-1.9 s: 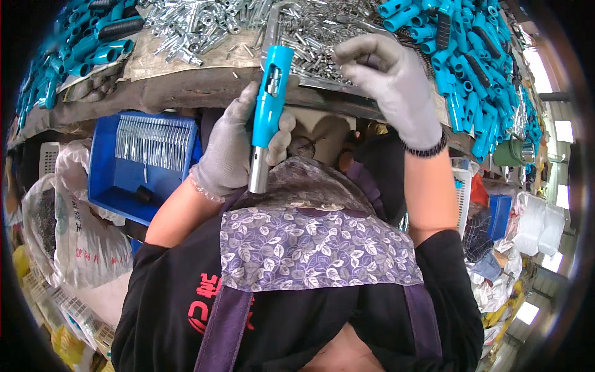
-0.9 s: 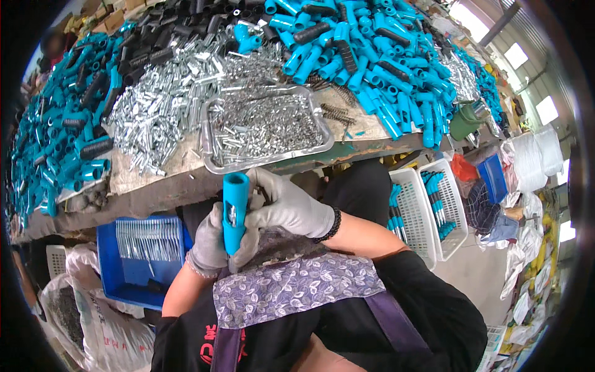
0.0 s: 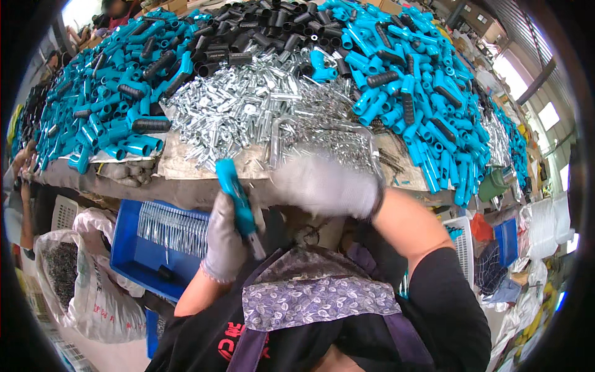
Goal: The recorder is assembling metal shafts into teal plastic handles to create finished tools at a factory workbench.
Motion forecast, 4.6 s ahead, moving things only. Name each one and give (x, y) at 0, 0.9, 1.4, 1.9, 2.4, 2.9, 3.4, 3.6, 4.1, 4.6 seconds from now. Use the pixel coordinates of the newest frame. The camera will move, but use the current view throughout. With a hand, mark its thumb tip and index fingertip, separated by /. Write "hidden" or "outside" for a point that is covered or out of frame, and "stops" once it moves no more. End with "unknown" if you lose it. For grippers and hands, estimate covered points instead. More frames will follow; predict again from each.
teal tube with metal shaft: (240, 205) (296, 226) (322, 254) (332, 258) (331, 231) (322, 220) (313, 226) (307, 220) (279, 243) (280, 283)
black grip sleeve: hidden (352, 186) (337, 233) (350, 246) (347, 222) (333, 212) (328, 219) (320, 209) (296, 232) (307, 269)
coil spring: hidden hidden hidden hidden hidden (398, 172) (351, 207) (334, 199) (322, 215) hidden
teal pistol-grip handle: hidden hidden hidden hidden hidden hidden hidden (407, 90) (377, 201) (351, 255)
left hand: (218, 193)/(242, 190) (293, 219)/(304, 226) (329, 236)/(327, 245) (344, 240)/(335, 260) (349, 230)/(347, 231) (335, 224)/(337, 215) (331, 234)/(334, 218) (323, 222)/(321, 212) (301, 246)/(295, 224) (311, 276)/(309, 271)
right hand: (277, 199)/(277, 191) (354, 164)/(358, 170) (336, 218)/(352, 212) (344, 233)/(358, 229) (376, 193)/(377, 182) (405, 169)/(402, 161) (362, 188)/(366, 179) (398, 97)/(420, 77) (372, 203)/(365, 188) (359, 256)/(345, 244)

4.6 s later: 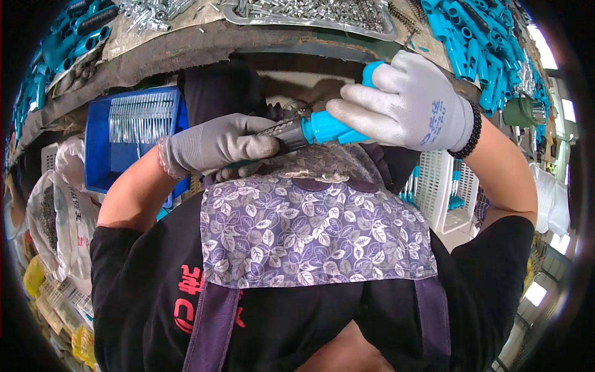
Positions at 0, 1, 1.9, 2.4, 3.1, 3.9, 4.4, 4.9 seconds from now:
teal tube with metal shaft: (242, 160) (266, 117) (254, 125) (234, 115) (165, 94) (231, 108) (220, 99) (216, 106)
black grip sleeve: (283, 138) (289, 110) (279, 123) (243, 70) (126, 127) (167, 116) (167, 102) (154, 120)
teal pistol-grip handle: (349, 121) (358, 87) (356, 111) (277, 1) (93, 146) (103, 117) (123, 95) (90, 128)
silver threaded metal fitting: hidden hidden hidden hidden (221, 11) (326, 108) (302, 102) (315, 99)
left hand: (284, 146)/(288, 144) (296, 138)/(298, 117) (277, 141)/(288, 117) (230, 89)/(264, 89) (131, 102)/(165, 74) (281, 116)/(283, 94) (254, 98)/(276, 80) (263, 109)/(269, 82)
right hand: (360, 125)/(338, 100) (430, 132)/(394, 102) (406, 38)/(362, 0) outside (224, 11)/outside (318, 109)/(307, 96) (303, 120)/(300, 104) (308, 100)/(300, 92)

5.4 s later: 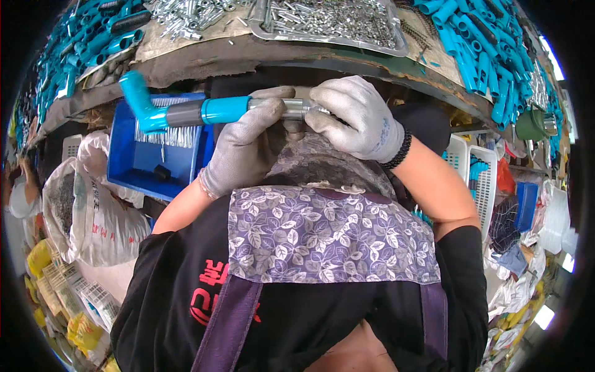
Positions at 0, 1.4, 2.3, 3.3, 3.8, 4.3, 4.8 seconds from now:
teal tube with metal shaft: (235, 109) (246, 115) (232, 101) (250, 48) outside (351, 32) (401, 174)
black grip sleeve: (185, 114) (190, 113) (183, 100) (193, 41) outside outside (404, 193)
teal pistol-grip handle: (143, 109) (136, 101) (146, 89) (81, 39) hidden outside (394, 231)
silver threaded metal fitting: (318, 110) (328, 125) (312, 108) (318, 68) (340, 34) (380, 107) (396, 146)
left hand: (269, 105)/(287, 92) (288, 121)/(297, 103) (265, 99)/(284, 89) (310, 41)/(314, 31) outside (381, 55)/(377, 52) (397, 175)/(428, 163)
right hand: (312, 125)/(311, 108) (318, 136)/(319, 109) (310, 118)/(315, 105) (305, 75)/(313, 61) (316, 31)/(330, 20) (318, 144)/(325, 122) (396, 195)/(411, 182)

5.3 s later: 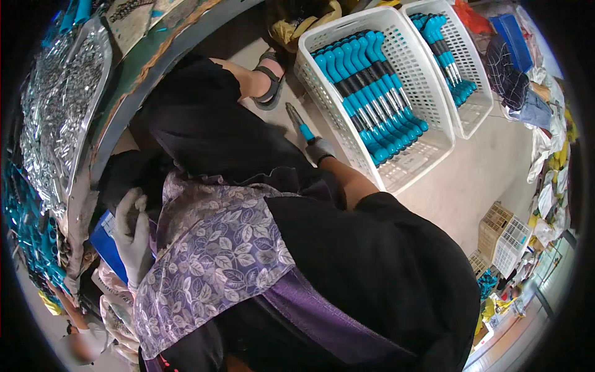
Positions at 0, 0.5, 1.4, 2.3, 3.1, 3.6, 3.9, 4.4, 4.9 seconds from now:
teal tube with metal shaft: (305, 131) (301, 142) (306, 133) (62, 275) (45, 291) (97, 282) (126, 249) (105, 228) (98, 222)
black grip sleeve: (314, 144) (308, 154) hidden (99, 242) (61, 266) (126, 288) hidden hidden hidden
teal pistol-grip handle: hidden hidden hidden (153, 221) (97, 242) (172, 293) (121, 281) (139, 305) (139, 278)
silver threaded metal fitting: (290, 109) (290, 118) (297, 116) hidden hidden hidden (118, 261) hidden hidden
left hand: (141, 215)/(134, 192) (151, 199)/(149, 170) (166, 194)/(169, 168) (39, 299)/(43, 254) unknown
right hand: (308, 148)/(314, 146) (305, 157)/(314, 147) (302, 148)/(305, 152) (168, 226)/(125, 203) (132, 272)/(128, 280) (131, 241)/(134, 222) (114, 264)/(94, 244) (48, 171)/(43, 183) (44, 189)/(42, 192)

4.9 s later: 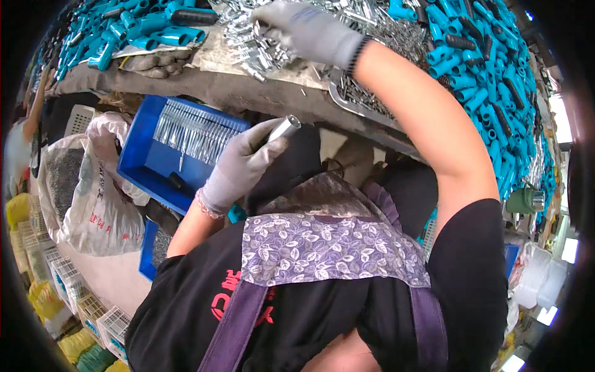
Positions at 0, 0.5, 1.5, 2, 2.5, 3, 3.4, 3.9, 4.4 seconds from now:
teal tube with metal shaft: (277, 134) (329, 179) (350, 189) (353, 192) (348, 192) (347, 190) (325, 211) (349, 190) (352, 193)
teal pistol-grip handle: (236, 213) (248, 176) (267, 176) (265, 176) (263, 176) (251, 178) (266, 222) (261, 181) (243, 230)
silver threaded metal fitting: hidden (376, 186) (369, 193) (380, 197) (366, 194) (366, 194) (367, 207) (375, 191) (372, 195)
left hand: (288, 141)/(287, 126) (335, 194)/(342, 171) (351, 200)/(357, 181) (360, 204)/(361, 193) (351, 202)/(356, 184) (352, 198)/(350, 181) (364, 203)/(354, 218) (348, 196)/(355, 181) (360, 211)/(355, 204)
right hand: (278, 30)/(266, 23) (366, 194)/(366, 174) (371, 195)/(367, 185) (369, 208)/(371, 185) (369, 194)/(365, 197) (371, 188)/(365, 193) (374, 214)/(372, 208) (370, 194)/(368, 186) (373, 197)/(370, 192)

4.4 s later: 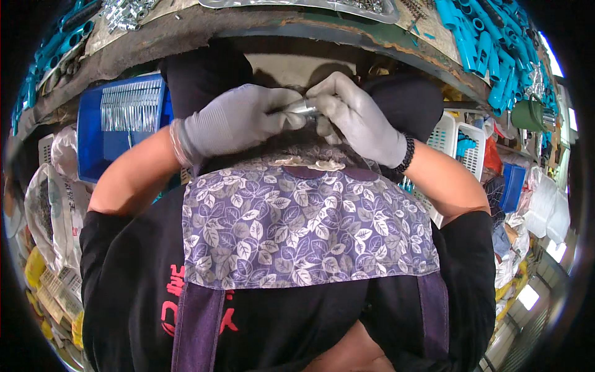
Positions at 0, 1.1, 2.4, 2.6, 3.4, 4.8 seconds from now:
teal tube with metal shaft: (286, 110) (290, 110) (186, 118) (167, 114) (280, 117) (280, 118)
teal pistol-grip handle: (158, 195) (155, 111) (122, 223) (120, 223) (155, 139) hidden
silver threaded metal fitting: hidden hidden hidden (128, 13) (320, 117) (318, 116)
left hand: (300, 131)/(298, 123) (284, 124)/(296, 100) (193, 123)/(200, 103) (174, 118)/(180, 110) (285, 139)/(287, 115) (289, 139)/(278, 121)
right hand: (316, 109)/(313, 103) (305, 130)/(307, 122) (125, 32)/(139, 12) (127, 20)/(140, 6) (305, 123)/(304, 95) (311, 117)/(309, 106)

